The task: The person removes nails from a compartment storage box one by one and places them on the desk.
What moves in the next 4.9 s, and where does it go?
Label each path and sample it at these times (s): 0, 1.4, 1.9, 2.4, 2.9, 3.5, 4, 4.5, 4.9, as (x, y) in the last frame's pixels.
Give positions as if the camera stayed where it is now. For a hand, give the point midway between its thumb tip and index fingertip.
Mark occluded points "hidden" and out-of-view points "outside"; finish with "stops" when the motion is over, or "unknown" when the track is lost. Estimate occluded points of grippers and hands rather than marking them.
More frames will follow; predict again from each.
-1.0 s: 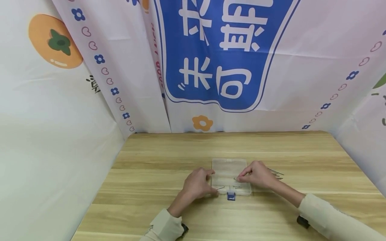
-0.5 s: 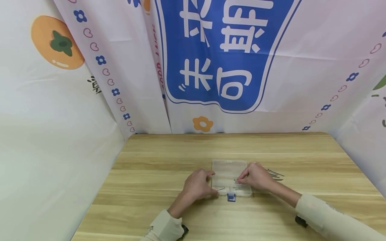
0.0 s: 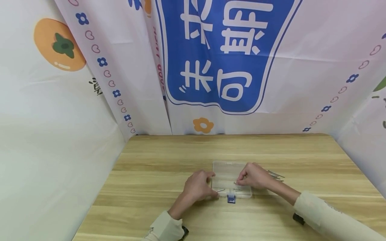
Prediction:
right hand: (232, 185) (234, 186) (236, 185) (235, 185) (229, 183) (221, 186) (216, 189) (214, 191) (214, 192)

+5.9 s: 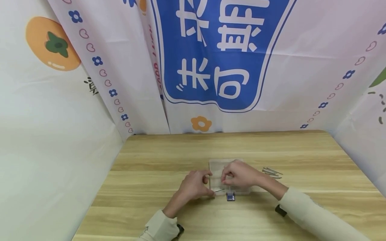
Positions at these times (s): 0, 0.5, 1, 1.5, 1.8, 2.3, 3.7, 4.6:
right hand: (217, 184) (232, 183) (230, 189) stops

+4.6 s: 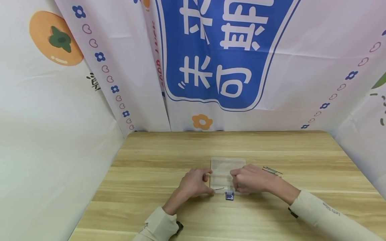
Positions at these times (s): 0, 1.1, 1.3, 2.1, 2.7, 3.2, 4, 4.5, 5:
thin dark metal nail: hidden hidden hidden (250, 179) (268, 172) (270, 172) hidden hidden hidden
right hand: (232, 188) (230, 187) (229, 189) (244, 178) (263, 176) (258, 176) (237, 186) (237, 189) (234, 189)

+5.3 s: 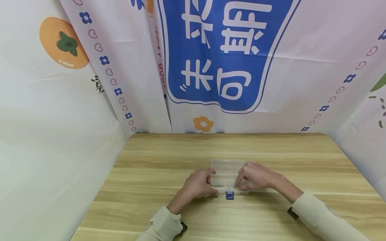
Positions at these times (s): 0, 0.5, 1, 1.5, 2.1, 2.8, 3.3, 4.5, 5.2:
thin dark metal nail: hidden hidden hidden hidden hidden hidden hidden (258, 173) (275, 175)
right hand: (232, 188) (230, 189) (230, 189) (230, 189) (230, 188) (233, 188) (233, 186) (252, 174) (268, 177)

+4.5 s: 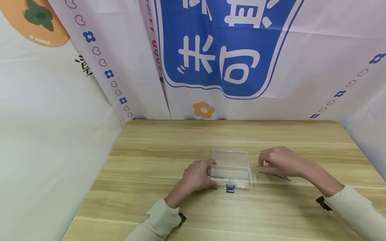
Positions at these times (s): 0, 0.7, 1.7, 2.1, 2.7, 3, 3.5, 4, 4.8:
thin dark metal nail: (262, 166) (281, 168) hidden hidden hidden hidden hidden hidden hidden
right hand: (255, 168) (272, 171) (259, 167) (245, 168) (226, 175) (219, 176) (213, 180) (211, 182) (211, 184)

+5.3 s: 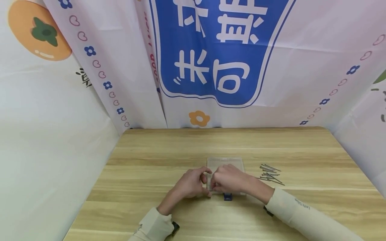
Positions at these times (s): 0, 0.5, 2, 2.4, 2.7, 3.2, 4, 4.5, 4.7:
thin dark metal nail: hidden hidden (218, 181) (239, 174) (257, 172) (277, 170) hidden hidden hidden
right hand: (207, 190) (210, 191) (215, 183) (235, 176) (253, 175) (270, 175) (258, 171) (243, 172) (237, 174)

